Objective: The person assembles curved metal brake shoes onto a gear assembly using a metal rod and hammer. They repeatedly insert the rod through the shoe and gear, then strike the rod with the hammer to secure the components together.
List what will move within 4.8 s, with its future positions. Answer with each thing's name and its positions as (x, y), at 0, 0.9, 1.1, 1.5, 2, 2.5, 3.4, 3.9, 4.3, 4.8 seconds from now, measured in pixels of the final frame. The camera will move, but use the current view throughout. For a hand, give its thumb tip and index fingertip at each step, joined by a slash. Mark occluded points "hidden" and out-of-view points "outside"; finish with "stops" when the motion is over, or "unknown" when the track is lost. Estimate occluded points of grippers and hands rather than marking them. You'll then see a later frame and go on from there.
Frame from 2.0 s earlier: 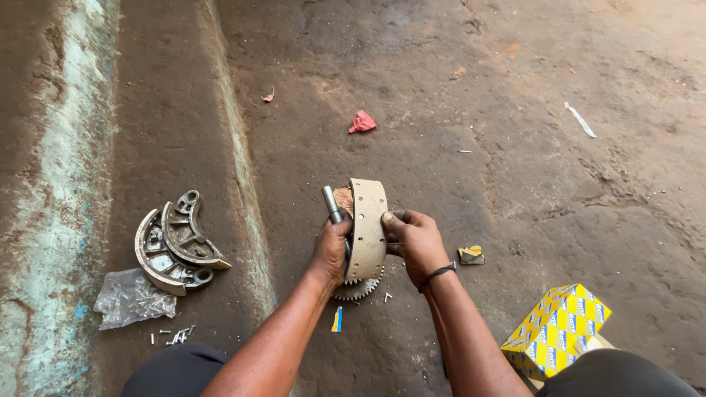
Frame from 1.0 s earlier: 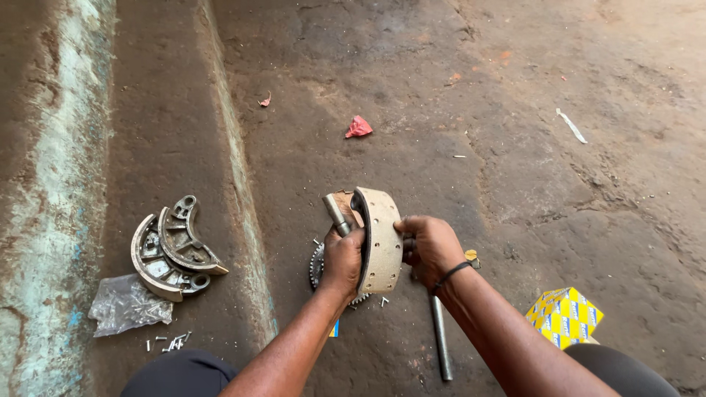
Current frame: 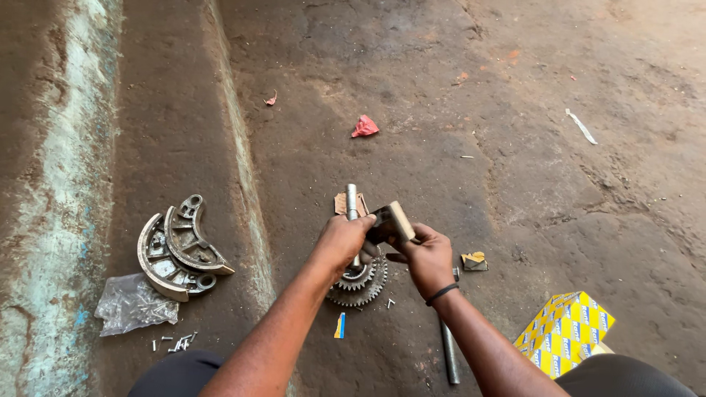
curved brake shoe with tan lining: (388, 225) (384, 224) (387, 222) (393, 219) stops
short steel punch rod: (353, 217) (346, 203) (352, 202) (359, 200) (375, 212) (379, 213) (384, 212) (384, 212) (383, 211) (378, 211)
metal-handled hammer: (447, 330) (447, 330) (447, 330) (447, 330) (447, 330) (447, 330) (444, 202) (427, 190) (414, 198) (422, 202)
left hand: (372, 216)/(374, 233) (357, 193)/(355, 196) (365, 196)/(357, 193) (374, 198)/(368, 197) (390, 222)/(375, 210) (393, 224)/(379, 213) (396, 224)/(384, 214) (396, 226)/(384, 216) (395, 225)/(385, 214) (393, 220)/(378, 212)
right hand: (399, 237)/(393, 223) (386, 230)/(378, 229) (387, 230)/(380, 229) (390, 229)/(383, 227) (386, 227)/(379, 225) (408, 237)/(401, 229) (439, 191)/(440, 190) (419, 205)/(423, 183) (412, 216)/(415, 196) (419, 210)/(423, 195)

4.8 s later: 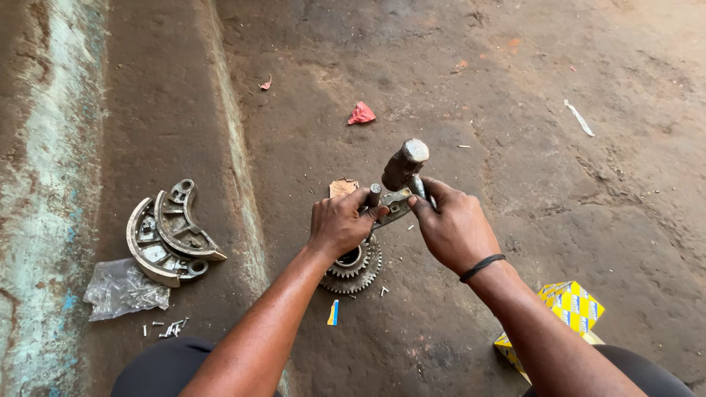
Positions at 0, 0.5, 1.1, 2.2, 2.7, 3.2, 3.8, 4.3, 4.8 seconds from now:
curved brake shoe with tan lining: (393, 207) (393, 204) (396, 205) (396, 204) (396, 202) (380, 208) (374, 213) (363, 205) (367, 191)
short steel punch rod: (373, 198) (377, 199) (383, 200) (380, 200) (380, 201) (348, 189) (330, 194) (303, 204) (318, 203)
metal-handled hammer: (418, 189) (416, 184) (535, 79) (496, 84) (439, 144) (454, 229) (435, 286) stops
small silver rivet: (385, 290) (385, 290) (385, 290) (385, 290) (385, 290) (385, 290) (385, 288) (388, 271) (378, 212)
left hand: (388, 208)/(373, 200) (394, 212)/(379, 200) (395, 212)/(384, 204) (392, 213)/(379, 204) (393, 211)/(381, 205) (359, 186)/(350, 187) (336, 187)/(330, 190) (295, 192)/(304, 202) (307, 190)/(318, 196)
right hand: (414, 198)/(419, 183) (413, 200)/(419, 179) (508, 137)/(521, 94) (472, 142)/(493, 93) (428, 174)/(436, 135) (443, 218)/(454, 206) (384, 285)/(382, 278) (386, 265)/(390, 261) (382, 213)/(378, 208)

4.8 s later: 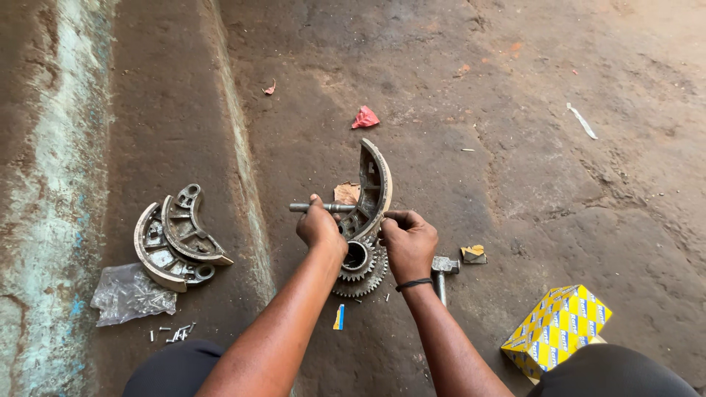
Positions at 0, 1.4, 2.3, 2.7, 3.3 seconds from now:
curved brake shoe with tan lining: (372, 195) (404, 206) stops
short steel punch rod: (323, 207) (362, 192) (377, 200) (391, 206) (385, 201)
left hand: (312, 194)/(322, 200) (377, 194)/(370, 195) (391, 204)/(378, 202) (400, 218)/(390, 199) (393, 217)/(382, 201)
right hand: (387, 217)/(384, 212) (394, 219)/(394, 206) (390, 219)/(388, 213) (388, 221)/(386, 212) (432, 288)/(459, 288)

